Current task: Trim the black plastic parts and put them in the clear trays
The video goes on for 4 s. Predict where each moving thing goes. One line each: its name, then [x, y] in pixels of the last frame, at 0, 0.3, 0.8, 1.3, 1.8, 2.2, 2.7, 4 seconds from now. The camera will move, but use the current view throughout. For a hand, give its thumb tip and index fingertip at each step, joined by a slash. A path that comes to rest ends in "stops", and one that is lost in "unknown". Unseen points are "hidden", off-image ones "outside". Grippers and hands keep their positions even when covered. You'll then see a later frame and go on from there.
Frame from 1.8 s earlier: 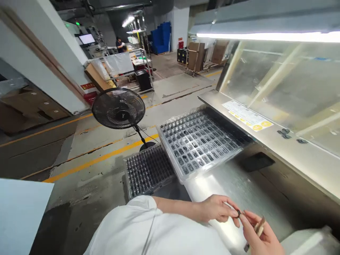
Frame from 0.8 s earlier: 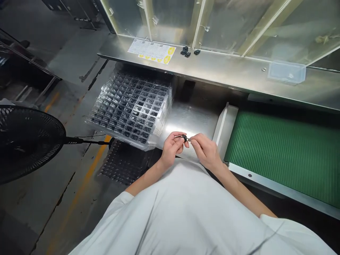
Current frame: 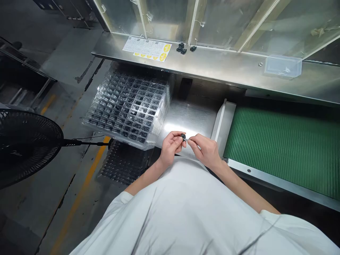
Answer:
small metal trimming knife: [191, 142] [192, 142] [192, 142] [196, 143] [190, 141] [179, 147] [175, 148] [175, 147]
small black plastic part: [183, 137] [184, 137] [184, 137] [190, 140] [139, 127] [107, 119] hidden [116, 118]
left hand: [182, 137]/[184, 134] [183, 137]/[184, 134] [184, 137]/[185, 135] [188, 140]/[187, 141] [132, 117]/[135, 127] [95, 109]/[102, 118] [98, 109]/[106, 114] [116, 119]/[118, 115]
right hand: [190, 140]/[190, 145] [191, 140]/[190, 145] [191, 139]/[191, 144] [188, 141]/[190, 145] [184, 142]/[185, 143] [173, 146]/[174, 148] [170, 147]/[170, 148] [173, 146]/[171, 148]

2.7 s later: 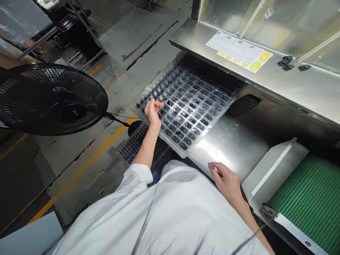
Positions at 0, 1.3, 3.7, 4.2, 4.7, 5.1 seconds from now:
small metal trimming knife: [217, 171] [216, 169] [224, 192] [218, 175] [214, 168] [213, 175]
left hand: [153, 98]/[157, 106] [161, 112]/[164, 109] unknown
right hand: [212, 167]/[209, 167] [215, 167]/[210, 167] [216, 184]/[215, 185] [212, 171]/[210, 172] [208, 167]/[205, 167] [208, 171]/[204, 170]

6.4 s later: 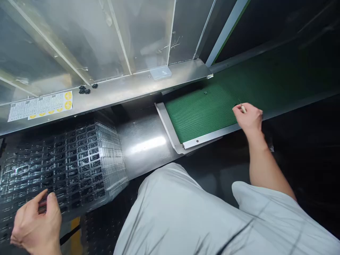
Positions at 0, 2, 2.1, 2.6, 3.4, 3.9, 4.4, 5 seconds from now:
small metal trimming knife: [243, 108] [219, 112] [194, 125] [152, 148] [143, 158] [146, 150] [146, 154] [148, 155]
small black plastic part: [237, 106] [211, 112] [188, 126] [143, 154] [135, 157] [133, 156] [136, 156] [139, 156]
left hand: [67, 211]/[55, 184] [170, 136]/[170, 137] [169, 134]/[172, 136] [143, 147]/[147, 149] [132, 155]/[137, 155] [130, 154]/[135, 150] [133, 154]/[138, 151] [136, 155]/[141, 152]
right hand: [235, 108]/[234, 108] [209, 113]/[212, 112] [188, 127]/[189, 127] [145, 150]/[145, 150] [138, 158]/[134, 159] [140, 152]/[139, 151] [145, 155]/[146, 157] [147, 156]/[150, 158]

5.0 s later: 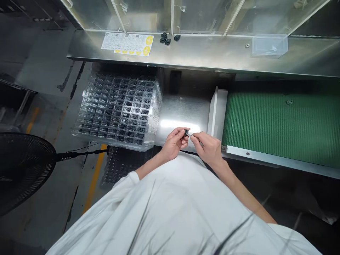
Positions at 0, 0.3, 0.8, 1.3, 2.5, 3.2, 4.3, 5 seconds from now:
small metal trimming knife: [193, 137] [193, 136] [193, 136] [193, 134] [201, 130] [198, 133] [185, 136] [192, 132]
small black plastic part: [186, 132] [186, 133] [186, 132] [185, 131] [183, 132] [182, 132] [180, 132] [180, 134]
left hand: [186, 130]/[189, 130] [186, 131]/[188, 131] [186, 129]/[189, 129] [186, 128]/[188, 128] [185, 127]/[187, 129] [183, 128]/[186, 129] [181, 126]/[178, 129] [178, 130]/[177, 130]
right hand: [193, 137]/[192, 140] [193, 136]/[193, 140] [192, 137]/[192, 140] [192, 134]/[192, 137] [193, 128]/[193, 131] [194, 126]/[195, 132] [180, 134]/[179, 133] [185, 132]/[187, 139]

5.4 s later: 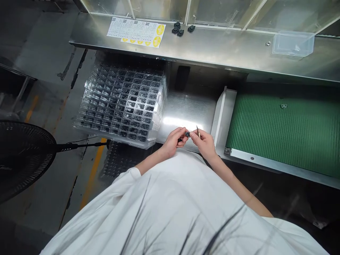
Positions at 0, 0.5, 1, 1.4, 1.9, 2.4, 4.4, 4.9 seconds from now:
small metal trimming knife: [198, 132] [204, 133] [200, 133] [197, 134] [195, 135] [195, 133] [184, 147] [179, 148]
left hand: [188, 128]/[187, 134] [195, 136]/[195, 133] [192, 131]/[195, 127] [192, 130]/[194, 127] stops
right hand: [190, 133]/[191, 138] [192, 131]/[195, 136] [201, 134]/[194, 132] [196, 134]/[195, 138] [195, 134]/[194, 138] [195, 133]/[193, 136] [177, 146]/[181, 149] [172, 145]/[176, 149]

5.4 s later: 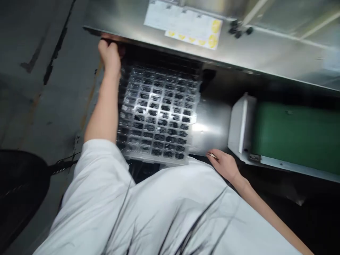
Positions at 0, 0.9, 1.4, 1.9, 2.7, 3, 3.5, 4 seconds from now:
small metal trimming knife: [213, 156] [290, 110] [283, 99] [276, 99] [233, 154] [216, 163] [204, 164] hidden
small black plastic part with holes: [289, 112] hidden hidden hidden [207, 143] [197, 150] hidden hidden
left hand: [117, 46]/[117, 38] [230, 141]/[224, 138] [255, 151]/[248, 149] [263, 154]/[261, 152] [224, 144]/[226, 151] [206, 153]/[206, 159] [148, 172]/[151, 173] [132, 163]/[133, 161]
right hand: [207, 154]/[206, 156] [284, 110]/[286, 109] [277, 103]/[278, 98] [270, 101]/[271, 98] [229, 158]/[225, 154] [214, 168]/[208, 164] [198, 169]/[198, 165] unknown

